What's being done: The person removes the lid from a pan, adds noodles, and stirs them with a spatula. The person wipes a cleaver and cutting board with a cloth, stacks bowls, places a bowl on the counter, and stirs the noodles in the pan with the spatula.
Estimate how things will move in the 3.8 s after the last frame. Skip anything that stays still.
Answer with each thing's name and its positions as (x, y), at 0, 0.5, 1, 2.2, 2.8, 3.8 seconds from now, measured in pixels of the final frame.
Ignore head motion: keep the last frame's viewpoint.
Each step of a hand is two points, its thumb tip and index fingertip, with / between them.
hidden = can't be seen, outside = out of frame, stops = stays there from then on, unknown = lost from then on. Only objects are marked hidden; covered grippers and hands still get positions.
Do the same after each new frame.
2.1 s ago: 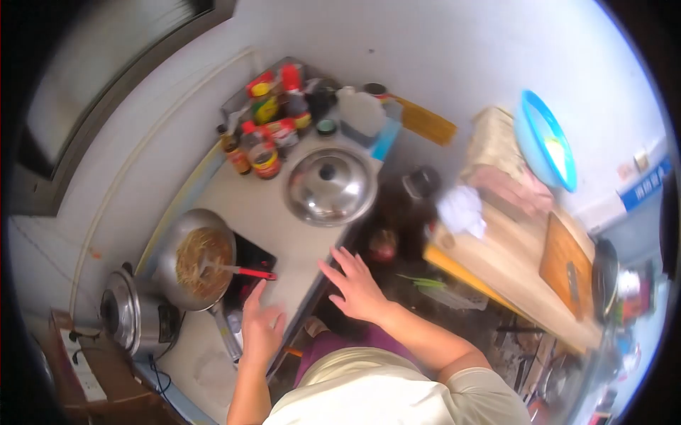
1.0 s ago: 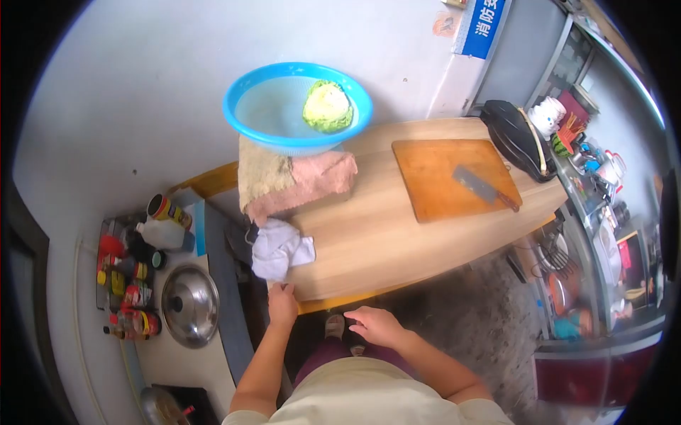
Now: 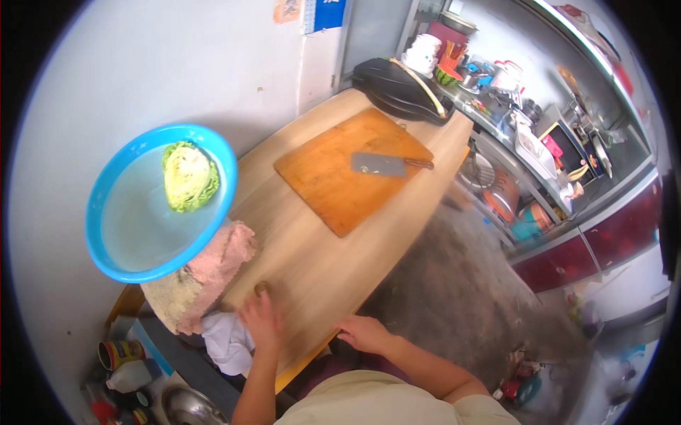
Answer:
white cloth: (228, 341) (231, 338) (259, 341) (446, 172) (445, 158) (344, 129)
cleaver with wooden handle: (384, 165) (384, 165) (384, 165) (378, 172) (409, 157) (447, 152)
left hand: (276, 317)/(262, 292) (256, 340)/(246, 337) (282, 349)/(261, 342) (442, 188)/(437, 168) (436, 163)/(430, 153) (347, 122)/(333, 123)
right hand: (340, 337)/(334, 326) (394, 321)/(386, 312) (412, 318)/(402, 313) (423, 171)/(415, 160) (460, 170)/(458, 162) (475, 169)/(474, 173)

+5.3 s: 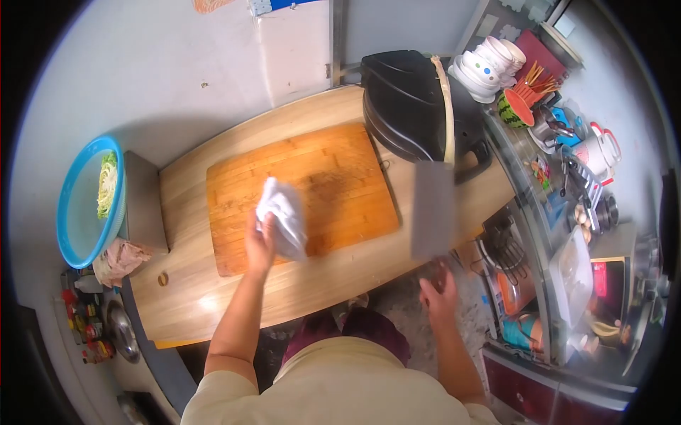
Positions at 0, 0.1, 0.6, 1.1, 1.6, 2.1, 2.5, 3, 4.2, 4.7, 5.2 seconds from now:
white cloth: (283, 217) (267, 223) (245, 235) (200, 212) (196, 203) (383, 263) (386, 214) (425, 293) (449, 188) stops
cleaver with wooden handle: (433, 215) (398, 204) (340, 169) (270, 145) (292, 141) (449, 178) (522, 222) (455, 231) (466, 188) stops
wooden cutting board: (301, 198) (301, 198) (276, 202) (230, 182) (232, 171) (224, 169) stops
left hand: (273, 214)/(270, 208) (267, 217)/(257, 209) (241, 246)/(223, 235) (194, 218)/(180, 215) (194, 210)/(182, 201) (388, 286)/(393, 265) (381, 207)/(374, 198) (434, 264)/(430, 259) (503, 79)/(483, 73) (481, 63)/(461, 59) (477, 63)/(465, 58)
right hand: (425, 279)/(432, 273) (409, 261)/(418, 257) (354, 216)/(364, 215) (286, 184)/(298, 174) (314, 192)/(319, 185) (454, 250)/(459, 240) (512, 284)/(518, 276) (488, 283)/(496, 271) (523, 69)/(516, 78) (505, 55)/(498, 60) (505, 65)/(497, 63)

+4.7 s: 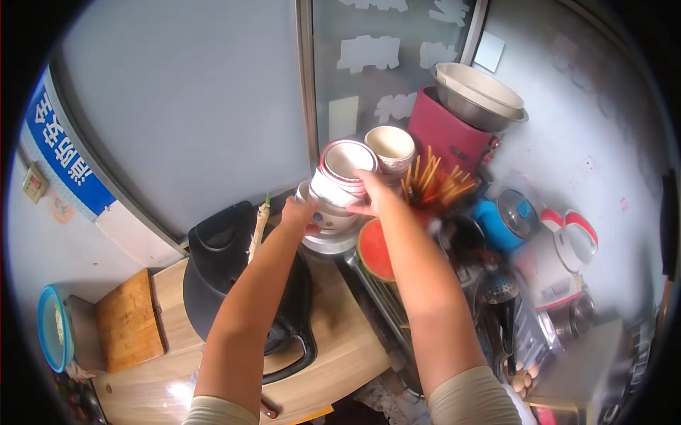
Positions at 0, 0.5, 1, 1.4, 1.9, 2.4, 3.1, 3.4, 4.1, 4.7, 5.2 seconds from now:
small stack of pink-rimmed bowls: (348, 165) (350, 171) (346, 163) (353, 164) (327, 207) (328, 209) stops
white bowl with red rim: (335, 191) (333, 195) (312, 195) (257, 188) (238, 224) (264, 229) (306, 187) (324, 185) (329, 195) stops
white patterned bowls: (333, 205) (330, 210) (316, 213) (261, 224) (246, 263) (267, 272) (290, 252) (283, 263) (284, 261) (309, 283) (324, 171)
large white bowl with colored dots: (329, 216) (327, 219) (318, 221) (263, 237) (247, 273) (267, 280) (290, 280) (283, 290) (286, 289) (287, 290) (285, 265)
left hand: (317, 200)/(297, 197) (310, 202)/(298, 197) (287, 210)/(287, 195) (238, 241)/(238, 222) (218, 275)/(215, 250) (235, 277)/(232, 250) (255, 277)/(253, 250) (248, 290)/(246, 263) (250, 283)/(249, 259) (264, 281)/(271, 259) (248, 280)/(250, 252)
right hand: (356, 169)/(357, 176) (360, 185)/(358, 180) (363, 175)/(355, 166) (369, 175)/(366, 170) (345, 203)/(348, 200) (275, 189)/(285, 204) (319, 182)/(324, 186) (345, 186)/(344, 185) (288, 214)/(291, 195) (288, 260)/(285, 248) (343, 168)/(346, 160)

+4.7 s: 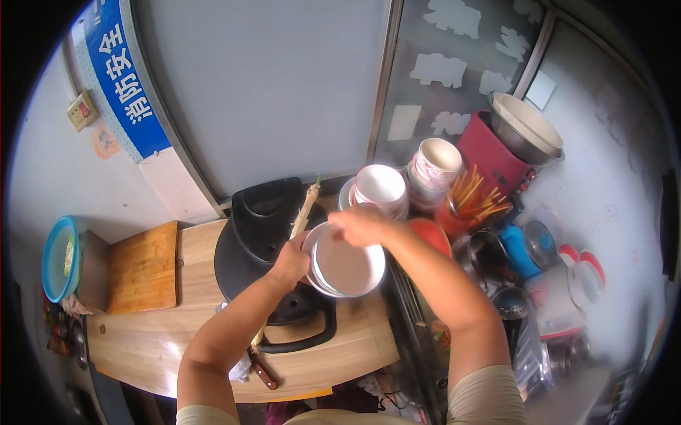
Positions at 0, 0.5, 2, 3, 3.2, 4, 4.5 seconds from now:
white cloth: (240, 367) (240, 367) (240, 367) (240, 367) (219, 342) (201, 411) (311, 395)
white patterned bowls: (349, 262) (380, 166) (381, 174) stops
large white bowl with colored dots: (325, 266) (327, 243) (178, 324) (128, 356) stops
left hand: (309, 252)/(319, 234) (293, 248)/(300, 223) (143, 341)/(128, 323) (154, 392)/(146, 383) (179, 400)/(173, 389) (201, 418)/(196, 401) (289, 420)/(299, 397)
right hand: (338, 237)/(336, 225) (400, 167)/(404, 160) (180, 346)/(184, 349) (184, 388)/(175, 372) (218, 372)/(199, 352) (207, 407)/(200, 397) (320, 388)/(327, 379)

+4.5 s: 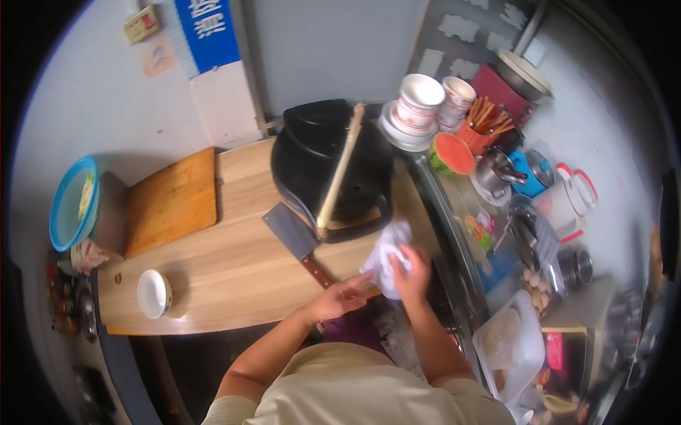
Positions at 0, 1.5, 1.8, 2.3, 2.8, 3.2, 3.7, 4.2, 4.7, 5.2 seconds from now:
white cloth: (392, 258) (266, 385) hidden hidden hidden hidden hidden hidden hidden hidden
left hand: (362, 304)/(372, 273) outside/(184, 416) outside outside outside (99, 415)/(100, 417) stops
right hand: (394, 257)/(401, 245) (191, 407)/(183, 403) outside (118, 412)/(115, 410) (88, 388)/(79, 383) (85, 390)/(81, 387) (78, 392)/(76, 391) (78, 391)/(75, 389) (73, 384)/(72, 386) (73, 379)/(71, 377)

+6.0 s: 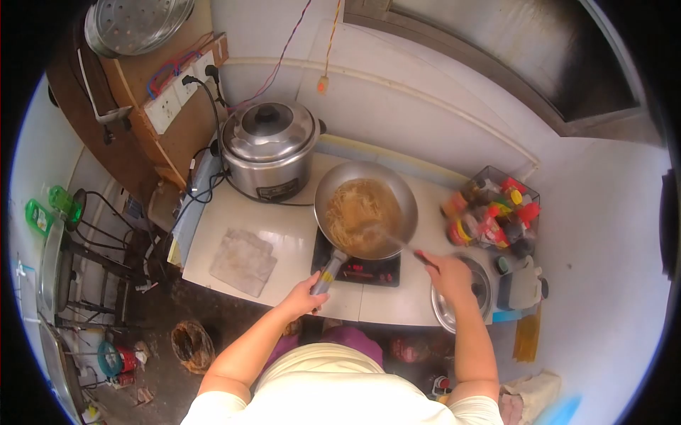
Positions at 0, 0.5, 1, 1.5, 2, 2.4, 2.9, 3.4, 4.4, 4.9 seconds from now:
metal spatula with red handle: (401, 244) (407, 251) (393, 215) (406, 249) (386, 238) (386, 244) (374, 244) (368, 240) stops
left hand: (329, 296)/(320, 273) (330, 297)/(320, 273) (329, 299)/(320, 273) (329, 298)/(322, 273) (330, 298)/(324, 275) (329, 296)/(317, 270) (327, 296)/(318, 272) (323, 287)/(316, 274) (264, 292)/(261, 269) (259, 290)/(260, 269)
right hand: (427, 266)/(424, 250) (435, 275)/(432, 258) (403, 250)/(406, 234) (430, 271)/(426, 257) (408, 268)/(409, 253) (410, 274)/(409, 259) (394, 287)/(395, 269) (386, 290)/(387, 267) (337, 273)/(330, 256) (352, 311)/(350, 302)

